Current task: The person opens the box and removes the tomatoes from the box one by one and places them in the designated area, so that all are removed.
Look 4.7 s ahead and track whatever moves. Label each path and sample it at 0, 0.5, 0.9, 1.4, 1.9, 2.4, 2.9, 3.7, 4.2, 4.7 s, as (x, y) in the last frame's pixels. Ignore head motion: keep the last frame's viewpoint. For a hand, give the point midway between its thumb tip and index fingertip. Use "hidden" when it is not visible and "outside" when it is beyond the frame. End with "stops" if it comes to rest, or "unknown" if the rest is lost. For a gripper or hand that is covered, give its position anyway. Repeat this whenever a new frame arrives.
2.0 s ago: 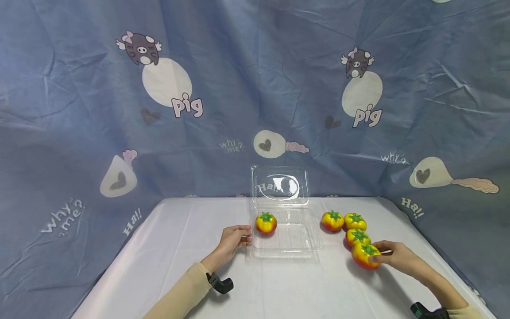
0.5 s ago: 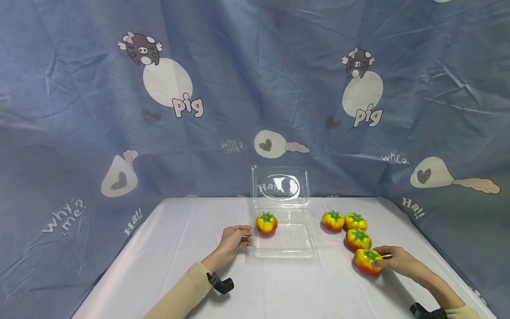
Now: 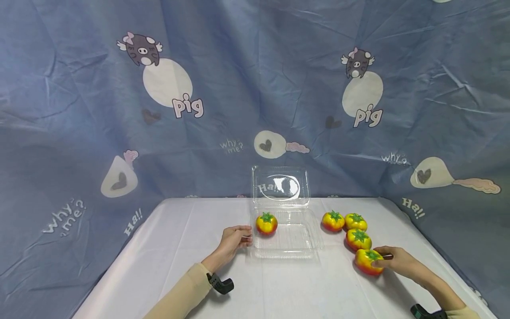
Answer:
right hand: (367, 256) (367, 255) (370, 249) (369, 238) (360, 225) (332, 215) (318, 213) (291, 210) (277, 214) (269, 216)

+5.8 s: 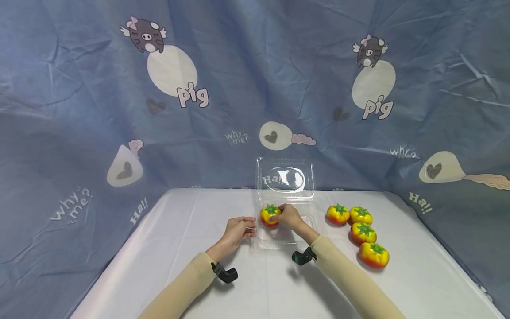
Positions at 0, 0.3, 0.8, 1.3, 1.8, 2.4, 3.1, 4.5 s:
yellow-red tomato: (271, 215) (271, 215) (272, 215) (272, 217) (275, 219) (282, 222) (296, 225) (359, 230)
right hand: (269, 215) (269, 216) (269, 215) (269, 217) (273, 219) (281, 222) (295, 223) (359, 228)

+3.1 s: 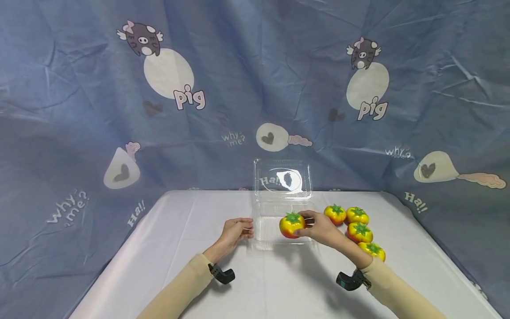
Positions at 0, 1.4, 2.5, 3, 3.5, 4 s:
yellow-red tomato: (292, 225) (355, 230) (396, 240) (398, 249) (395, 253) (394, 252)
right hand: (292, 223) (355, 228) (400, 238) (400, 247) (397, 251) (396, 250)

